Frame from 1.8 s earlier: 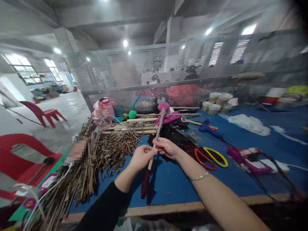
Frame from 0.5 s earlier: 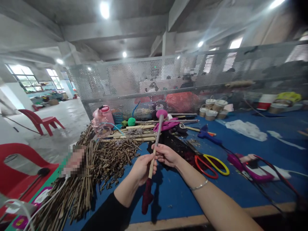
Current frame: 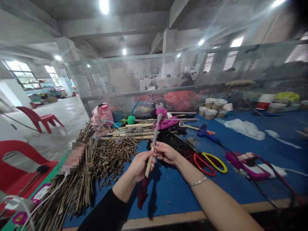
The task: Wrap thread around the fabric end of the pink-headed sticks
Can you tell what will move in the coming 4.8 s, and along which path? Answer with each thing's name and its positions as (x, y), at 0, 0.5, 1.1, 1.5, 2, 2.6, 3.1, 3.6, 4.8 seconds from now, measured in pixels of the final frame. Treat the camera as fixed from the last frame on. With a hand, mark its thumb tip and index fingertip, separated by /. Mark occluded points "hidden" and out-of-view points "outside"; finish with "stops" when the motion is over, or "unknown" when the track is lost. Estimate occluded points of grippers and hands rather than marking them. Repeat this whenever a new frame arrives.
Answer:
left hand: (153, 150)/(155, 156) (154, 149)/(154, 155) (155, 151)/(157, 158) (155, 150)/(157, 155) (155, 151)/(154, 158) (153, 155)/(152, 161) (150, 152)/(151, 158) (153, 156)/(153, 160) (155, 158)/(150, 163)

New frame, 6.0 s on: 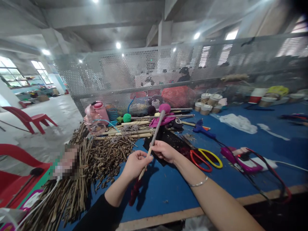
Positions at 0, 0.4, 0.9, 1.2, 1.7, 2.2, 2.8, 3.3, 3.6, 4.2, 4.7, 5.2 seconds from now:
left hand: (153, 156)/(148, 158) (152, 154)/(154, 157) (151, 154)/(153, 158) (152, 154)/(152, 158) (153, 155)/(151, 159) (153, 157)/(150, 161) (151, 155)/(151, 159) (149, 153)/(152, 158) (153, 158)/(147, 160) (150, 152)/(150, 157) (149, 150)/(149, 156) (149, 153)/(148, 153)

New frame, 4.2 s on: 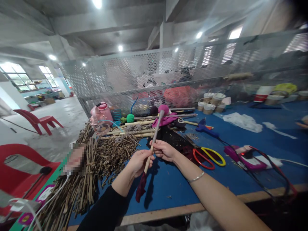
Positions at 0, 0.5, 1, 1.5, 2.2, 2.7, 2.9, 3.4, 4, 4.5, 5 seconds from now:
left hand: (153, 150)/(153, 155) (152, 148)/(152, 154) (152, 151)/(151, 151) (151, 148)/(151, 152) (146, 146)/(144, 151) (153, 149)/(156, 156) (154, 151)/(155, 156) (152, 150)/(154, 155) stops

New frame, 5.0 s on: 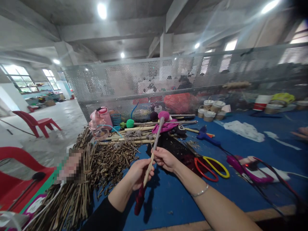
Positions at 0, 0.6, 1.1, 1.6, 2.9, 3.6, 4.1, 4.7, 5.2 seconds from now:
left hand: (153, 158)/(154, 163) (156, 165)/(152, 165) (154, 161)/(154, 163) (151, 157)/(155, 160) (151, 158)/(154, 162) (154, 162)/(151, 164) stops

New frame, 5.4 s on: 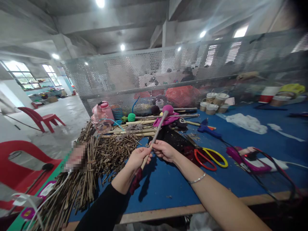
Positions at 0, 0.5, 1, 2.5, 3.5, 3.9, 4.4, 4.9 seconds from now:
left hand: (152, 148)/(150, 153) (154, 150)/(149, 155) (155, 154)/(150, 156) (152, 148)/(153, 154) (153, 150)/(150, 154) (152, 148)/(153, 153) stops

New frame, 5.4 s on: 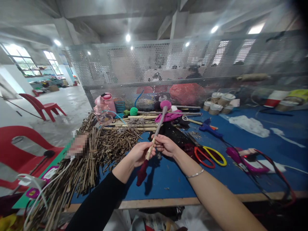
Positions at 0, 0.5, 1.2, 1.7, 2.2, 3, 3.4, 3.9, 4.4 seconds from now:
left hand: (153, 143)/(155, 148) (155, 145)/(149, 137) (154, 145)/(150, 138) (157, 150)/(148, 138) (148, 142)/(148, 140) (153, 160)/(151, 162) (161, 151)/(155, 149) (156, 144)/(152, 141) (154, 143)/(156, 144)

